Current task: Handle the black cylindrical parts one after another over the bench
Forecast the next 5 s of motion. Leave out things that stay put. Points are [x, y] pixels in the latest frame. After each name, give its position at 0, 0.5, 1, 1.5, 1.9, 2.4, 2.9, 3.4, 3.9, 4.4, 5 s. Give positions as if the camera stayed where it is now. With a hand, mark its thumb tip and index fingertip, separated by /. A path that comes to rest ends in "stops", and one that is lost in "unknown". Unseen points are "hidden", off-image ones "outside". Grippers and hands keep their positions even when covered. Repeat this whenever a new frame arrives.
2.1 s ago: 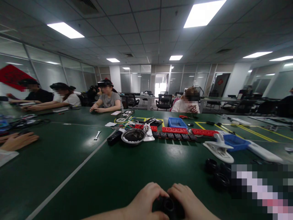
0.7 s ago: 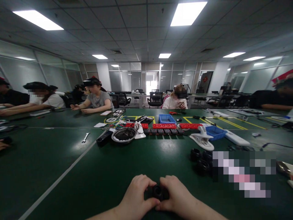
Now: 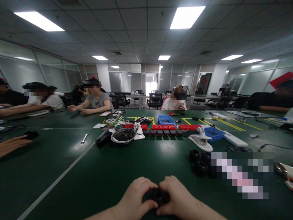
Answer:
left hand: [157, 207]/[158, 193] [154, 208]/[160, 194] [154, 205]/[157, 190] [154, 206]/[156, 190] [154, 214]/[160, 193] [156, 216]/[157, 194] [159, 218]/[159, 190] [156, 211]/[154, 190] [154, 211]/[158, 190] [152, 208]/[157, 188] [159, 213]/[152, 182]
right hand: [157, 217]/[162, 200] [163, 213]/[160, 198] [157, 219]/[157, 192] [157, 214]/[161, 199] outside/[157, 199] [155, 218]/[160, 200] [164, 217]/[157, 195] [154, 211]/[159, 197] [161, 214]/[158, 196] [163, 214]/[154, 194] [159, 218]/[155, 189]

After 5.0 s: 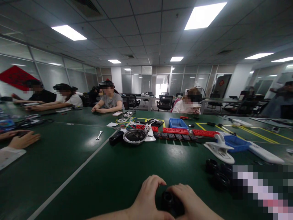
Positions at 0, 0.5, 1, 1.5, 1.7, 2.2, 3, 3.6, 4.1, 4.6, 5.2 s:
left hand: outside/[165, 188] outside/[170, 198] [167, 216]/[170, 195] [164, 212]/[168, 193] [164, 215]/[171, 195] [166, 216]/[169, 193] [166, 215]/[171, 194] [166, 213]/[168, 193] [169, 218]/[166, 191] [170, 215]/[171, 191] [168, 213]/[170, 191]
right hand: outside/[168, 196] outside/[171, 208] outside/[167, 201] [169, 219]/[167, 197] [172, 219]/[169, 205] [173, 219]/[166, 200] [175, 217]/[166, 201] [169, 219]/[166, 198] [164, 212]/[170, 202] [171, 211]/[168, 201] [175, 210]/[169, 202]

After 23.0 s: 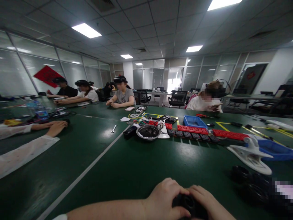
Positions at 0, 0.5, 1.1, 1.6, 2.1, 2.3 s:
right hand: outside/[183, 201] [183, 216]/[187, 207] outside/[190, 212] outside/[184, 205] [183, 218]/[185, 203] outside/[186, 206]

